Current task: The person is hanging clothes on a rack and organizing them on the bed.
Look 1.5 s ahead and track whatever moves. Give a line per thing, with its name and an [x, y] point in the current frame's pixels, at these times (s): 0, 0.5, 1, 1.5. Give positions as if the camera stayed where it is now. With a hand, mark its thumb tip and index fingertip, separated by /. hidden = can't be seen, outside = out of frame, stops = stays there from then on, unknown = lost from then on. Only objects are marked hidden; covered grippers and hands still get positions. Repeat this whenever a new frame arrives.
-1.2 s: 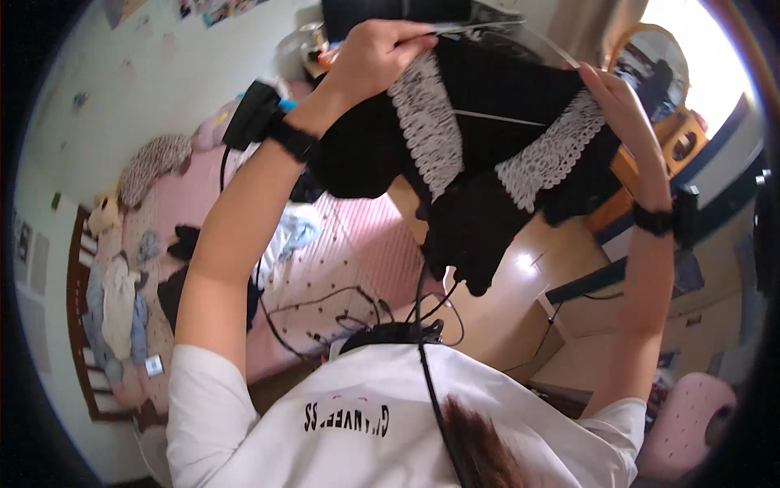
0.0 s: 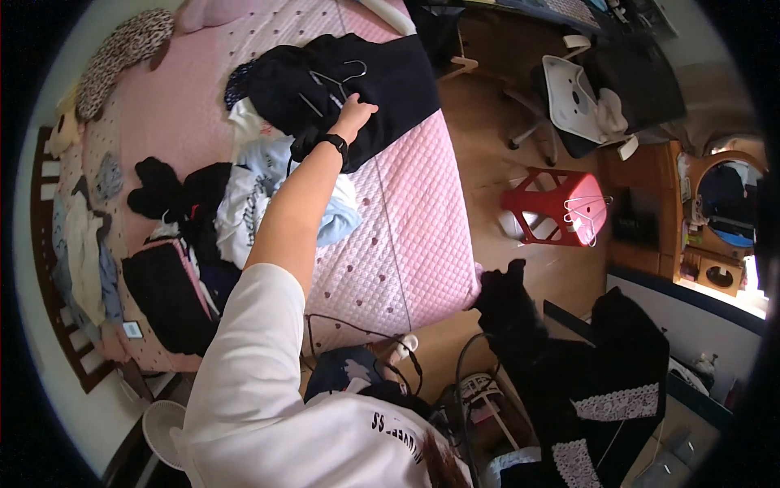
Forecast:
black dress with white lace collar on hanger: [573, 372] [544, 408] [563, 402] [578, 435]
plain black garment on hanger: [347, 91] [358, 95] [615, 353] [605, 405]
left hand: [375, 106]/[359, 95] [357, 90]/[355, 88] [664, 326]/[674, 309] [633, 408]/[636, 401]
right hand: [628, 473]/[628, 474] outside [579, 476]/[585, 467] [609, 427]/[620, 415]

